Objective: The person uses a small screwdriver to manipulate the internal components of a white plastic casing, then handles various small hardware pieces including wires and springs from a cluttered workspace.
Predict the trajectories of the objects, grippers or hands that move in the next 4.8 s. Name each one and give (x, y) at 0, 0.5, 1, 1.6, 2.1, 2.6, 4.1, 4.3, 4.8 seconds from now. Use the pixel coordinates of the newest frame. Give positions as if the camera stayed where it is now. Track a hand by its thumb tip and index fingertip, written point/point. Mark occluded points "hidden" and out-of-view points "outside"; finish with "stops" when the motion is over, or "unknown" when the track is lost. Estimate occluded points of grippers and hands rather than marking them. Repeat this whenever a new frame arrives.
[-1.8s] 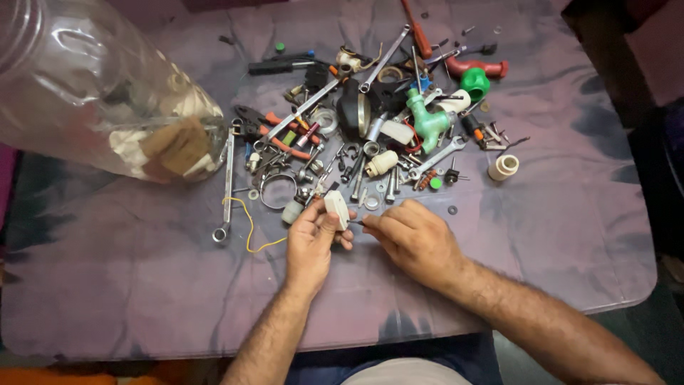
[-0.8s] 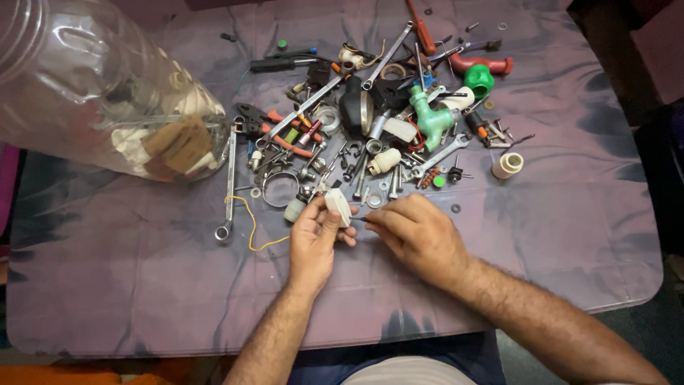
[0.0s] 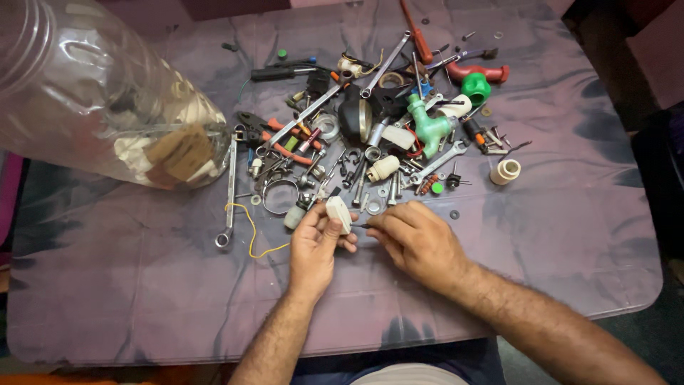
white plastic switch body with metal terminals: (336, 215) (337, 215) (336, 215) (336, 215) (335, 215) (336, 216) (352, 222) stops
white plastic switch cover with two holes: (343, 214) (343, 214) (344, 214) (343, 214) (341, 214) (342, 215) (358, 223) stops
small black screwdriver: (364, 226) (365, 223) (370, 226) (364, 226) (368, 226) (372, 224) (376, 220) stops
left hand: (336, 218)/(342, 208) (337, 218)/(342, 207) (336, 219)/(342, 208) (337, 218)/(343, 209) (335, 217)/(343, 208) (330, 217)/(346, 204) (357, 230)/(355, 206) stops
right hand: (374, 235)/(374, 221) (373, 233)/(374, 218) (375, 234)/(372, 217) (375, 235)/(372, 220) (373, 238)/(373, 218) (380, 233)/(376, 216) (382, 223)/(388, 216) (382, 227)/(387, 213) (386, 223)/(381, 213)

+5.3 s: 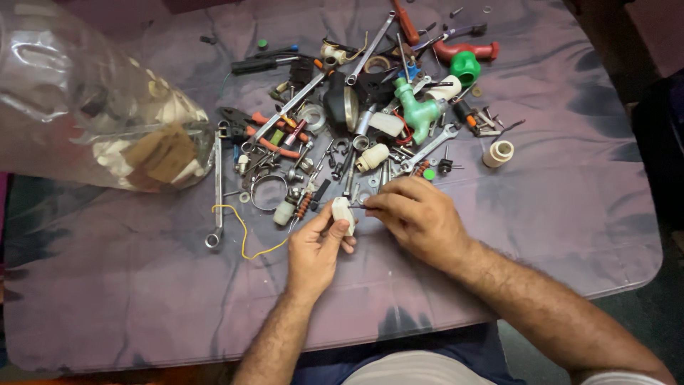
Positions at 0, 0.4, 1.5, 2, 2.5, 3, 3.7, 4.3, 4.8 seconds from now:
white plastic switch body with metal terminals: (340, 214) (340, 214) (341, 216) (342, 215) (342, 216) (346, 230) (352, 234) (351, 233) (341, 225)
white plastic switch cover with two holes: (346, 214) (346, 214) (348, 217) (349, 216) (349, 217) (352, 227) (359, 232) (357, 229) (348, 223)
small black screwdriver: (364, 206) (373, 206) (376, 209) (369, 208) (372, 207) (398, 239) (394, 255) (378, 202) (368, 212)
left hand: (345, 222)/(342, 198) (345, 222)/(342, 198) (347, 224)/(345, 202) (347, 224)/(345, 203) (347, 223)/(346, 203) (339, 229)/(356, 218) (340, 231)/(362, 221) (348, 233)/(358, 220) (334, 224)/(353, 206)
right hand: (371, 216)/(370, 199) (370, 216)/(373, 199) (374, 216)/(374, 203) (373, 214)/(370, 202) (372, 219)/(369, 200) (366, 235)/(366, 194) (367, 256)/(357, 210) (382, 213)/(382, 194) (380, 216)/(378, 206)

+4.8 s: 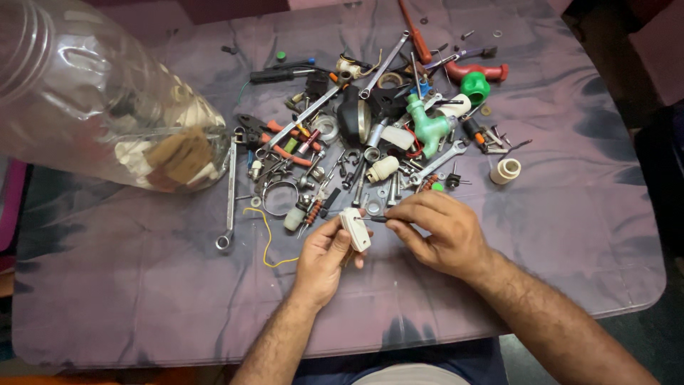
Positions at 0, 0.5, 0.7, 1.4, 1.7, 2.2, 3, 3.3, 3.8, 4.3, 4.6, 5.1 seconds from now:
white plastic switch body with metal terminals: (351, 231) (350, 227) (352, 226) (356, 227) (354, 228) (356, 229) (357, 230) (351, 225) (354, 226) (369, 245) (382, 225) (361, 224)
white plastic switch cover with two holes: (357, 229) (358, 225) (361, 224) (364, 226) (365, 226) (365, 228) (372, 228) (390, 230) (387, 246) stops
small black screwdriver: (379, 218) (378, 217) (379, 216) (382, 217) (382, 216) (376, 217) (397, 250) (412, 243) (407, 237) (405, 237) (418, 212) (404, 213)
left hand: (344, 229)/(362, 213) (353, 230)/(358, 210) (357, 233)/(357, 209) (359, 233)/(360, 211) (359, 234)/(360, 212) (359, 234)/(361, 214) (351, 230)/(367, 217) (342, 225)/(357, 207) (345, 227)/(359, 215) (356, 233)/(381, 237) (352, 232)/(370, 225) (367, 238)/(363, 216)
right hand: (391, 223)/(390, 213) (388, 225)/(386, 210) (388, 222)/(389, 208) (387, 225)/(389, 211) (387, 228)/(386, 205) (396, 218)/(382, 212) (373, 257)/(371, 203) (399, 259)/(388, 205) (387, 264)/(385, 209) (382, 241)/(369, 220) (393, 214)/(384, 205) (379, 223)/(375, 210)

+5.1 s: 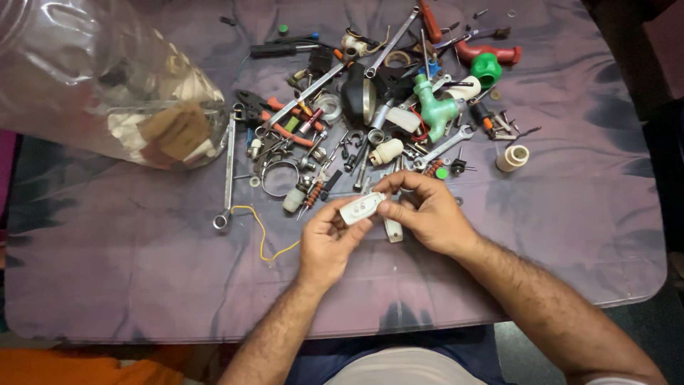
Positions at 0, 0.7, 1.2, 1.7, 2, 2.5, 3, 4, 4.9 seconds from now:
white plastic switch body with metal terminals: (362, 207) (355, 211) (362, 212) (364, 214) (367, 215) (340, 210) (318, 200) (359, 202) (365, 205)
small black screwdriver: (407, 198) (385, 199) (392, 213) (396, 208) (399, 208) (381, 229) (409, 205) (409, 218) (398, 225)
thin yellow wire: (264, 258) (264, 258) (264, 258) (264, 258) (264, 258) (271, 262) (278, 249) stops
left hand: (368, 222)/(364, 199) (358, 220)/(353, 207) (367, 224)/(363, 209) (369, 226)/(366, 211) (371, 226)/(368, 210) (331, 211)/(357, 197) (310, 207)/(322, 188) (349, 215)/(348, 198) (359, 222)/(358, 207)
right hand: (381, 207)/(377, 194) (388, 203)/(385, 194) (383, 219)/(377, 205) (381, 216)/(378, 209) (382, 212)/(378, 204) (365, 237)/(367, 215) (382, 205)/(377, 198) (376, 218)/(380, 212) (376, 221)/(377, 203)

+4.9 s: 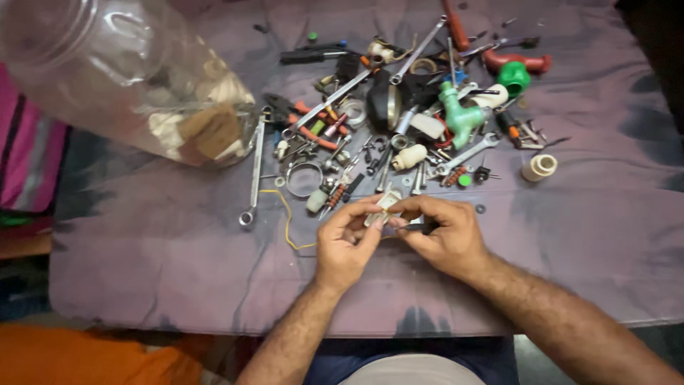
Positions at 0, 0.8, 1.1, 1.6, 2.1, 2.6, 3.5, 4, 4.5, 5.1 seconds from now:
white plastic switch body with metal terminals: (384, 207) (377, 211) (378, 209) (378, 207) (366, 195) (379, 206) (367, 210) stops
small black screwdriver: (416, 228) (407, 233) (407, 234) (407, 230) (413, 223) (415, 212) (412, 207) (411, 213) (403, 215) (403, 212)
thin yellow wire: (299, 247) (298, 245) (297, 244) (299, 243) (299, 232) stops
left hand: (377, 224)/(377, 209) (374, 220)/(374, 211) (370, 218)/(370, 209) (366, 217)/(371, 198) (353, 205)/(354, 194) (376, 221)/(372, 198) (363, 212)/(364, 182) (365, 213)/(369, 185) (368, 214)/(371, 189) (366, 213)/(369, 192)
right hand: (394, 223)/(396, 205) (390, 233)/(388, 215) (391, 235)/(387, 219) (393, 226)/(389, 209) (397, 222)/(395, 194) (394, 218)/(395, 194) (402, 208)/(398, 197) (401, 212)/(398, 205) (401, 216)/(400, 206) (396, 223)/(399, 203)

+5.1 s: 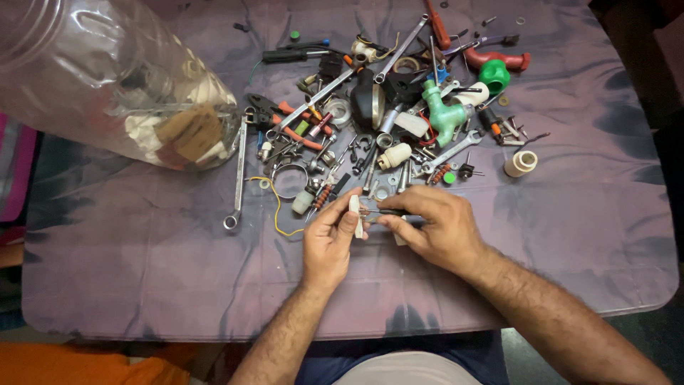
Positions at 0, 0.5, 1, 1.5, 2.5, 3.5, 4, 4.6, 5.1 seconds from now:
white plastic switch body with metal terminals: (356, 215) (368, 221) (369, 222) (369, 222) (370, 222) (367, 220) (350, 210) (354, 208) (344, 213)
small black screwdriver: (391, 212) (398, 214) (399, 218) (400, 214) (399, 213) (416, 203) (418, 189) (396, 197) (411, 214)
left hand: (354, 213)/(357, 191) (370, 225)/(372, 196) (372, 228)/(371, 198) (373, 229)/(371, 199) (372, 231)/(371, 200) (368, 226)/(365, 199) (348, 209)/(345, 190) (352, 213)/(344, 191) (348, 215)/(348, 196)
right hand: (385, 222)/(387, 202) (388, 217)/(384, 209) (389, 223)/(382, 208) (389, 220)/(385, 211) (386, 218)/(385, 216) (395, 203)/(390, 200) (397, 193)/(402, 177) (379, 197)/(380, 188) (378, 215)/(379, 206)

